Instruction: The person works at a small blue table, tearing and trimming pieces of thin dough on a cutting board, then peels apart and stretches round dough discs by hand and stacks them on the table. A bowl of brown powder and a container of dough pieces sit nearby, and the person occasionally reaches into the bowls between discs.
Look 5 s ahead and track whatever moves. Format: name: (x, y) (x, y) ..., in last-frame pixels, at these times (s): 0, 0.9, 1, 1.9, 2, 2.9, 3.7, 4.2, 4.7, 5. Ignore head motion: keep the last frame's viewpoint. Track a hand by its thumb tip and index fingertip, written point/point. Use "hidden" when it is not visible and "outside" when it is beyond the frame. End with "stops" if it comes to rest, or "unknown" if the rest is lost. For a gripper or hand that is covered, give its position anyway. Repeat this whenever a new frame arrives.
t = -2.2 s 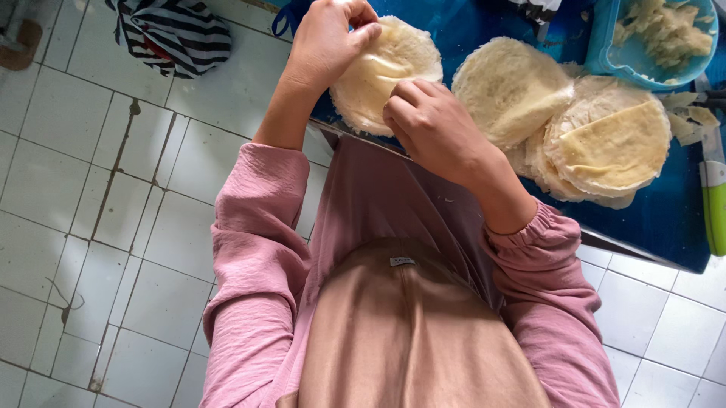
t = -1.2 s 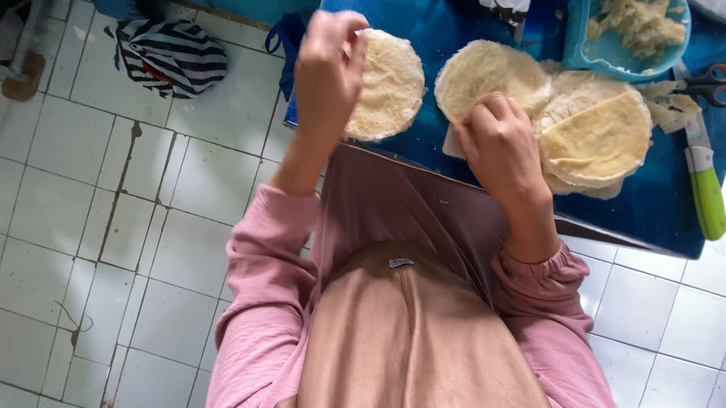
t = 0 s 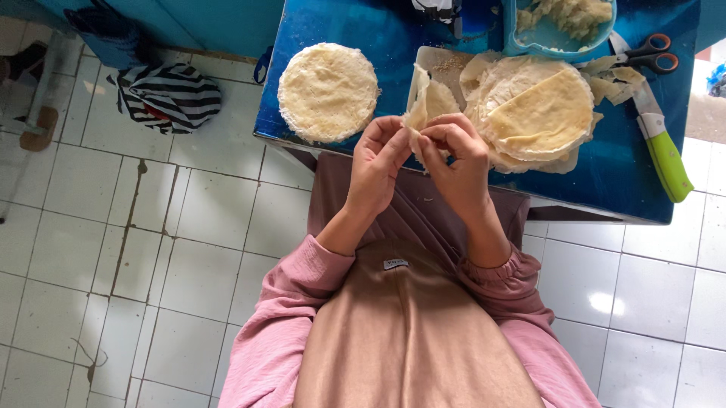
thin round dough sheet: hidden hidden hidden (386, 140) (389, 134) (337, 104) (349, 122) (339, 105) (325, 85) (325, 85)
thin round dough sheet: (424, 108) (427, 113) (428, 113) (420, 139) (415, 134) (467, 96) (506, 79) (506, 79) (501, 70) (444, 99)
left hand: (400, 130)/(403, 120) (409, 148)/(415, 140) (407, 147)/(414, 142) (375, 133)/(390, 116) (382, 129)/(398, 117) (281, 111)/(300, 90) (340, 119)/(341, 120) (321, 94)/(316, 90) (372, 110)/(375, 105) (426, 137)/(429, 115)
right hand: (422, 138)/(423, 135) (421, 150)/(422, 148) (424, 149)/(423, 149) (460, 131)/(456, 129) (458, 127)/(452, 119) (527, 80)/(518, 62) (373, 118)/(371, 120) (361, 82)/(368, 80) (469, 114)/(474, 111) (430, 135)/(428, 127)

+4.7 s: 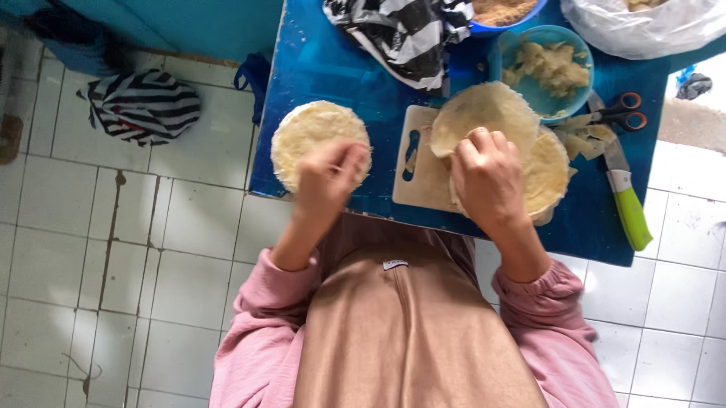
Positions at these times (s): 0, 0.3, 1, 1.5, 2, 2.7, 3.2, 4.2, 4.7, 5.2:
thin round dough sheet: (485, 119) (431, 147) (406, 151) (391, 156) (395, 179) (378, 168) (422, 118) (319, 132) hidden hidden
thin round dough sheet: hidden hidden hidden hidden hidden (339, 185) (211, 191) (298, 194) (329, 149) (318, 148)
folded yellowish dough sheet: (544, 172) (544, 172) (544, 172) (544, 172) (544, 172) (544, 172) (544, 172) (544, 172) (544, 172) (527, 169)
left hand: (361, 151)/(364, 144) (414, 178)/(417, 153) (371, 164)/(374, 134) (358, 161)/(371, 138) (356, 168)/(350, 158) (326, 166)/(336, 158) (173, 201)/(177, 184) (298, 176)/(311, 168) (304, 129)/(300, 124) (365, 163)/(365, 153)
right hand: (454, 153)/(460, 152) (417, 176)/(416, 168) (433, 164)/(431, 161) (439, 147)/(434, 143) (433, 155)/(434, 146) (431, 143)/(410, 141) (472, 104)/(455, 96) (341, 200)/(325, 156) (351, 131)/(358, 125) (490, 197)/(501, 189)

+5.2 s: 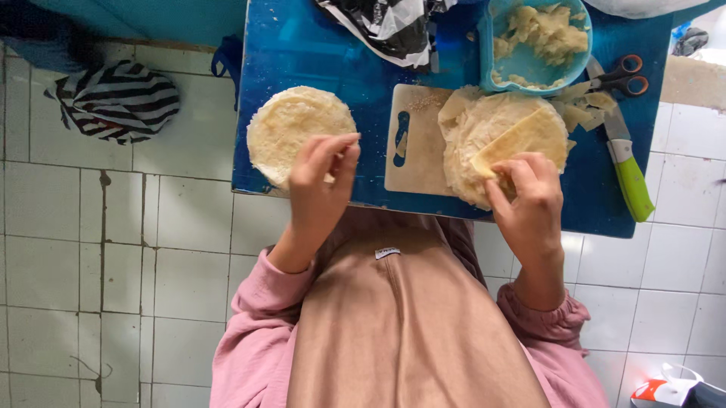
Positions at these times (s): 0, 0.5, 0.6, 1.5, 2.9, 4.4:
folded yellowish dough sheet: (524, 145) (517, 164) (504, 160) (416, 162) (302, 139) (301, 139)
left hand: (353, 149)/(352, 138) (484, 196)/(478, 130) (485, 196)/(472, 122) (394, 150)/(397, 139) (286, 156)/(285, 153) (298, 155)/(291, 154)
right hand: (487, 174)/(497, 166) (522, 145)/(530, 141) (499, 139)/(505, 129) (435, 132)/(426, 125) (348, 160)/(340, 157) (335, 168)/(315, 145)

